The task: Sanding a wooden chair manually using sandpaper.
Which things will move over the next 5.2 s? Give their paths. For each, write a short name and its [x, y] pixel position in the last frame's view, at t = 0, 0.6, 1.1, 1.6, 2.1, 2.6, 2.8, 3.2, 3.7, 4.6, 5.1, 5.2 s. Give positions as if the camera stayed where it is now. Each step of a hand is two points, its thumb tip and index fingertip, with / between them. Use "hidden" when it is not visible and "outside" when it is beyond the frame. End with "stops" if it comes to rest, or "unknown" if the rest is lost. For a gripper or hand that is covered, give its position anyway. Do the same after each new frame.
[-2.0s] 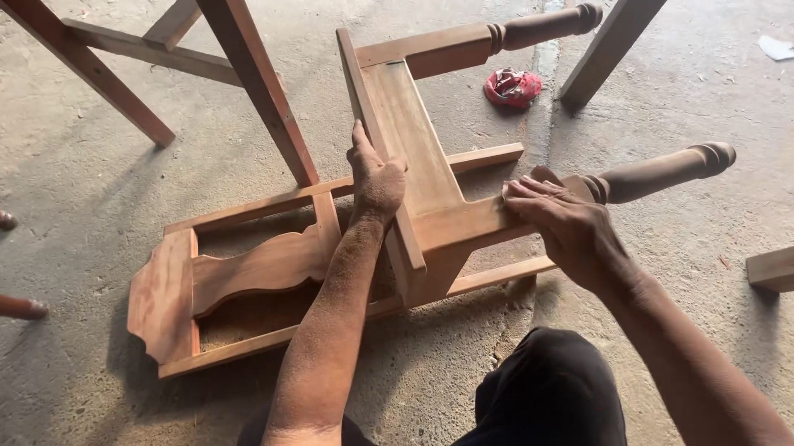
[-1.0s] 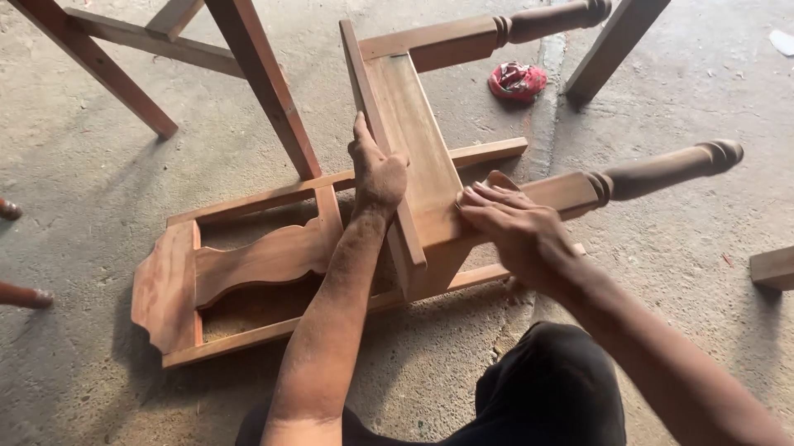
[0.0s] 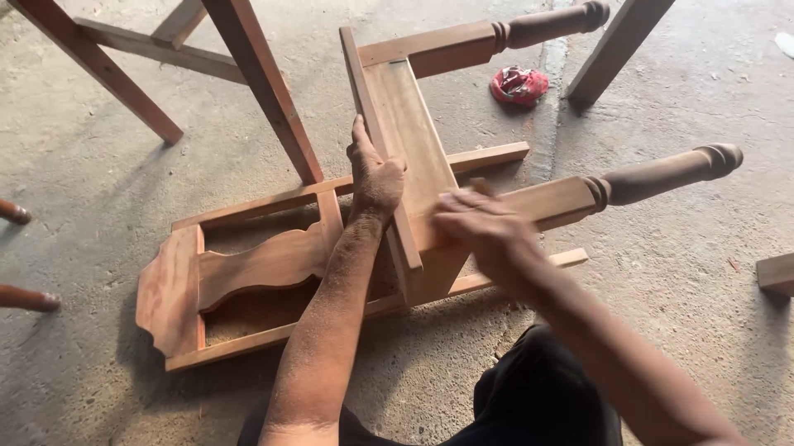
unfinished wooden chair: [397, 217] [397, 217] [398, 212] [395, 214] [398, 213] [403, 214] [403, 214] [403, 223] [371, 230] [364, 224] stops
piece of brown sandpaper: [475, 192] [460, 232] [461, 245] [464, 236] [469, 236] [483, 228] [601, 191] [543, 201] [426, 169] [444, 183] [435, 166] [447, 190]
left hand: [396, 163]/[355, 114] [399, 160]/[355, 110] [398, 163]/[362, 108] [400, 162]/[368, 107] [399, 165]/[374, 111] [406, 167]/[371, 115] [405, 167]/[366, 111] [407, 168]/[365, 113] [392, 257]/[367, 205] [433, 287]/[381, 241] stops
right hand: [457, 222]/[442, 221] [434, 270]/[428, 267] [441, 271]/[437, 263] [467, 265]/[455, 261] [463, 262]/[457, 247] [472, 270]/[471, 261] [558, 234]/[552, 222] [525, 239]/[507, 229] [418, 199]/[405, 190] [439, 202]/[434, 204] [429, 183]/[424, 180] [437, 208]/[427, 200]

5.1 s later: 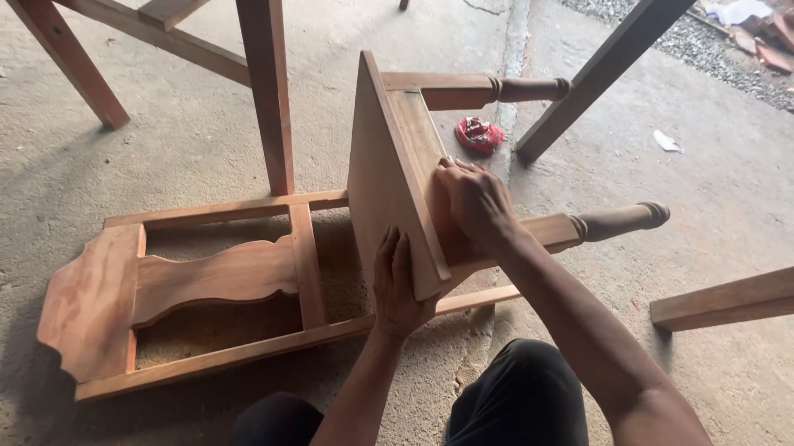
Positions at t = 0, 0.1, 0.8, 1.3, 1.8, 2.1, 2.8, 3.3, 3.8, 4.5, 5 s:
unfinished wooden chair: [385, 213] [382, 214] [381, 214] [381, 225] [370, 231] [384, 226] [389, 215] [408, 184] [422, 179] [407, 167] [413, 170]
piece of brown sandpaper: [457, 168] [469, 191] [459, 228] [449, 175] [426, 147] [488, 208] [447, 140] [435, 116] [444, 124] [426, 128] [422, 114]
left hand: [448, 277]/[402, 234] [447, 276]/[402, 233] [448, 276]/[404, 235] [454, 286]/[412, 242] [443, 285]/[410, 246] [437, 272]/[432, 253] [461, 280]/[420, 239] [474, 276]/[426, 219] [423, 167]/[404, 178] [416, 167]/[406, 186] [417, 170]/[405, 185]
right hand: [450, 183]/[443, 180] [459, 206]/[448, 199] [460, 243]/[473, 222] [455, 206]/[437, 188] [428, 163]/[421, 156] [441, 136]/[433, 129] [450, 156]/[449, 160] [440, 143]/[425, 131] [435, 156]/[429, 128] [428, 143]/[414, 128] [426, 122]/[410, 118]

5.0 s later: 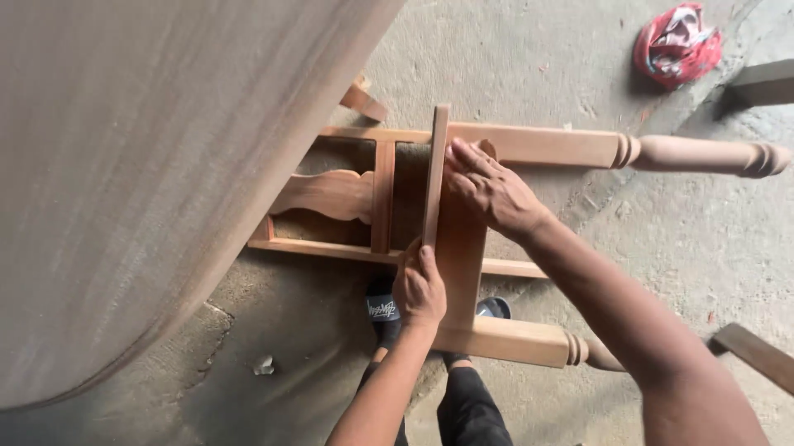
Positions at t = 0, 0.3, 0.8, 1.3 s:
piece of brown sandpaper: [475, 152] [481, 142] [475, 148] [541, 146]
right hand: [469, 176]/[459, 149] [484, 178]/[465, 155] [481, 185]/[458, 164] [538, 181]/[511, 165]

